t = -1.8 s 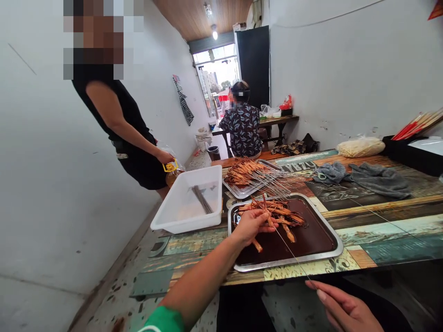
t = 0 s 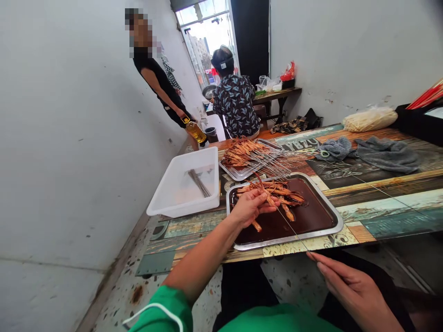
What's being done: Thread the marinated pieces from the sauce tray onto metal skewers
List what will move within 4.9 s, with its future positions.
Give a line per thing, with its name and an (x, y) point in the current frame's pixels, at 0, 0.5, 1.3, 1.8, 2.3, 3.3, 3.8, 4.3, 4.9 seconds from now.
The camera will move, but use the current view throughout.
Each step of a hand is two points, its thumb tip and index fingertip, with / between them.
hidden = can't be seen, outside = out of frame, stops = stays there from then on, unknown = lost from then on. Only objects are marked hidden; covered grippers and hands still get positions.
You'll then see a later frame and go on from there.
thin metal skewer: (290, 225) (290, 227) (292, 227) (291, 228) (290, 223) (286, 222) (284, 221) (282, 216) (324, 210)
marinated orange strip: (269, 197) (267, 197) (268, 197) (270, 199) (269, 196) (268, 196) (269, 197) (267, 196) (310, 196)
right hand: (318, 268)/(308, 253) (320, 268)/(308, 254) (319, 262)/(305, 252) (320, 264)/(306, 253) (314, 259)/(302, 248) (307, 254)/(297, 241) (301, 245)/(292, 239) (300, 238)/(286, 233) (352, 238)/(338, 222)

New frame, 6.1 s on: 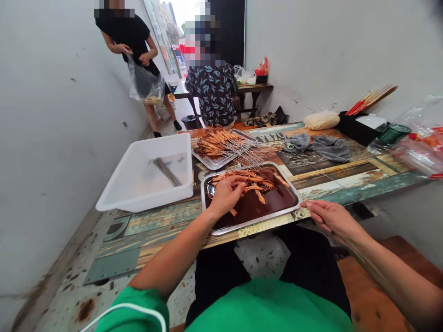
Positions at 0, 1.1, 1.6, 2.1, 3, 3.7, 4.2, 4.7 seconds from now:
thin metal skewer: (292, 193) (290, 194) (286, 183) (280, 170) (236, 147) hidden hidden hidden
marinated orange strip: (280, 180) (278, 184) (271, 173) (264, 162) hidden hidden hidden hidden
thin metal skewer: (334, 182) (334, 182) (334, 182) (334, 182) hidden (324, 170) (327, 158) (305, 190)
left hand: (247, 184)/(247, 181) (247, 186)/(249, 183) (246, 186)/(249, 184) (245, 187)/(249, 186) (245, 187)/(249, 186) (241, 182)/(242, 180) (224, 178)/(226, 176) (258, 190)/(259, 188)
right hand: (306, 203)/(300, 208) (315, 209)/(302, 204) unknown

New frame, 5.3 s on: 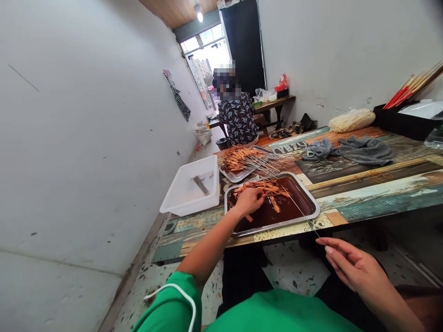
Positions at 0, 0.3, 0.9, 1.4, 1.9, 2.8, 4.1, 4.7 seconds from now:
thin metal skewer: (303, 214) (294, 217) (283, 221) (279, 220) (277, 214) (266, 213) stops
left hand: (264, 197)/(264, 198) (263, 194)/(263, 198) (260, 193)/(260, 194) (262, 196)/(262, 192) (260, 193)/(263, 189) (258, 195)/(261, 189) stops
right hand: (326, 248)/(318, 242) (319, 253)/(311, 245) (310, 257)/(302, 247) (313, 261)/(304, 248) (308, 256)/(301, 241) (304, 255)/(294, 241) stops

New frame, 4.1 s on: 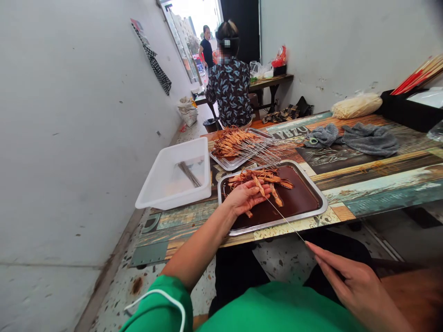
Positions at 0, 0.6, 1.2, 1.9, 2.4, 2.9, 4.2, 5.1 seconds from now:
thin metal skewer: (285, 219) (286, 218) (286, 218) (286, 217) (283, 216) (281, 214) (280, 210) (278, 209)
right hand: (320, 264)/(304, 245) (320, 261)/(303, 244) (320, 261)/(304, 243) (320, 261)/(303, 242) (316, 260)/(301, 242) (310, 256)/(297, 238) (305, 241)/(295, 229) (301, 240)/(292, 228)

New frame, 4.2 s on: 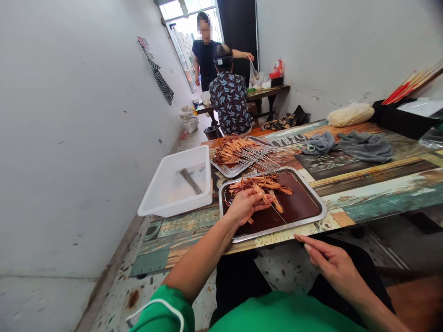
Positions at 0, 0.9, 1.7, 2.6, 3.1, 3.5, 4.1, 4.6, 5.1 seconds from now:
left hand: (263, 193)/(263, 194) (258, 191)/(262, 191) (258, 191)/(261, 191) (255, 187)/(258, 187) (254, 187)/(256, 187) (255, 189)/(258, 188) (255, 187)/(258, 187) (255, 188)/(259, 188) (257, 189)/(259, 190)
right hand: (306, 247)/(296, 235) (301, 246)/(292, 234) (294, 246)/(287, 236) (288, 243)/(282, 233) (292, 248)/(286, 238) (286, 244)/(282, 235) (288, 242)/(283, 235) (285, 237)/(280, 230) (285, 236)/(280, 229)

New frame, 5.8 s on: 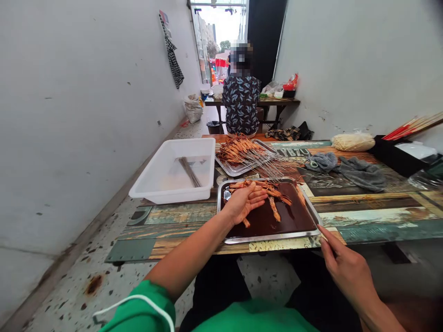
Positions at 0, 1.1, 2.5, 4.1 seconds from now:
thin metal skewer: (311, 213) (311, 223) (283, 174) hidden
marinated orange strip: (300, 196) (294, 202) (267, 156) hidden
left hand: (255, 183)/(264, 189) (265, 195)/(268, 191) (269, 199)/(271, 197) (268, 197)/(269, 195)
right hand: (322, 242)/(316, 228) (323, 236)/(318, 239) (291, 177)/(288, 182) (362, 194)/(365, 190)

